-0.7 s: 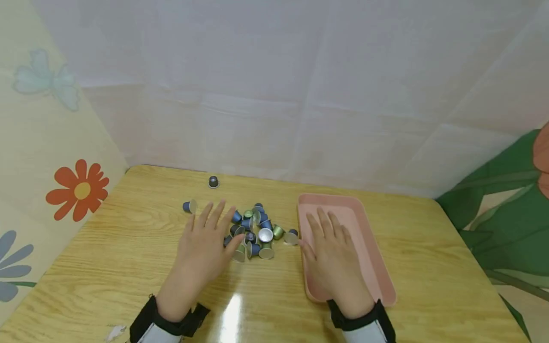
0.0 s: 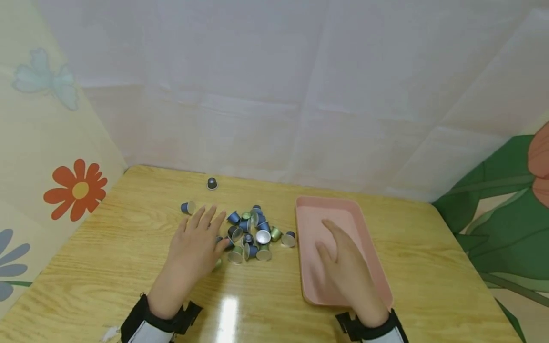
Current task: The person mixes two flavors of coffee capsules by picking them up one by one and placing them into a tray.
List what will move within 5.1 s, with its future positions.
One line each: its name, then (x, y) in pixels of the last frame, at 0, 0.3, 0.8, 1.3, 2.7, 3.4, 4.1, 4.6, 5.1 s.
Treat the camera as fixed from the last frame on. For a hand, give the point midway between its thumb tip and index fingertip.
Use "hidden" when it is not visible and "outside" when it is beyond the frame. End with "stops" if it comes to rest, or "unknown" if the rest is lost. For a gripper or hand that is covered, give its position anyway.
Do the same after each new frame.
green coffee capsule: (217, 263) (217, 263) (217, 263) (215, 264) (327, 264) (330, 273) stops
left hand: (237, 228) (231, 244) (225, 261) (226, 265) (337, 263) (342, 271) (283, 197) (239, 181) (222, 187)
right hand: (333, 231) (377, 242) (405, 269) (386, 264) stops

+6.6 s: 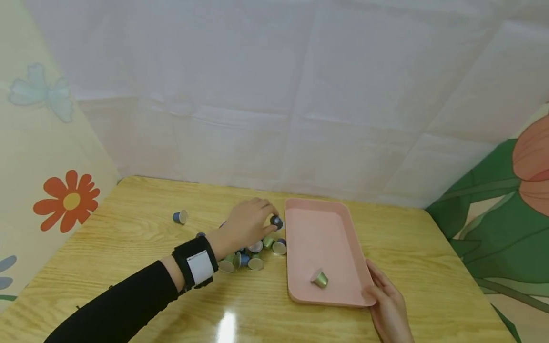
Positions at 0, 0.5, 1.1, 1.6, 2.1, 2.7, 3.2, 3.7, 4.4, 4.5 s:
dark navy coffee capsule: hidden (306, 269) (308, 282) stops
blue coffee capsule: (179, 217) (179, 217) (179, 217) (179, 217) (179, 217) (180, 215) (183, 213) (201, 208) (244, 216) (249, 218)

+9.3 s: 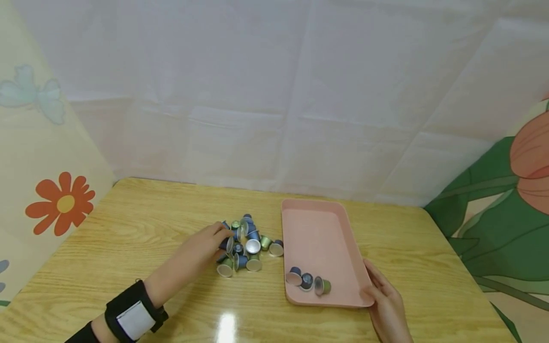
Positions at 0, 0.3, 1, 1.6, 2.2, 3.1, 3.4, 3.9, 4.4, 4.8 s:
blue coffee capsule: (226, 244) (244, 239) (282, 241) (311, 255) (326, 270) (325, 277) stops
left hand: (241, 245) (259, 241) (298, 241) (326, 256) (340, 271) (337, 265) (323, 257) (291, 245) (237, 225) (210, 235)

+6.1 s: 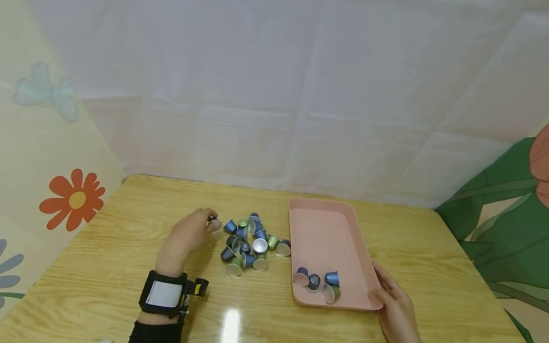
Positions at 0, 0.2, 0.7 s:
blue coffee capsule: (214, 224) (223, 223) (253, 230)
left hand: (228, 221) (237, 220) (265, 231)

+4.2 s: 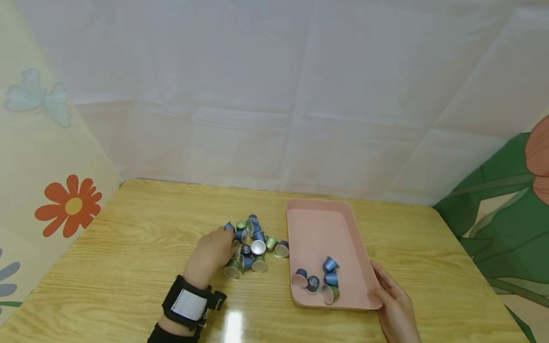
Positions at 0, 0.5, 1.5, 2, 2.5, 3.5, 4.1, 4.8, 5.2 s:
dark navy coffee capsule: (235, 247) (234, 235) (296, 250) (323, 267) (321, 272) (313, 264) stops
left hand: (245, 247) (245, 241) (308, 250) (330, 270) (331, 273) (300, 255) (256, 242) (237, 251) (240, 257)

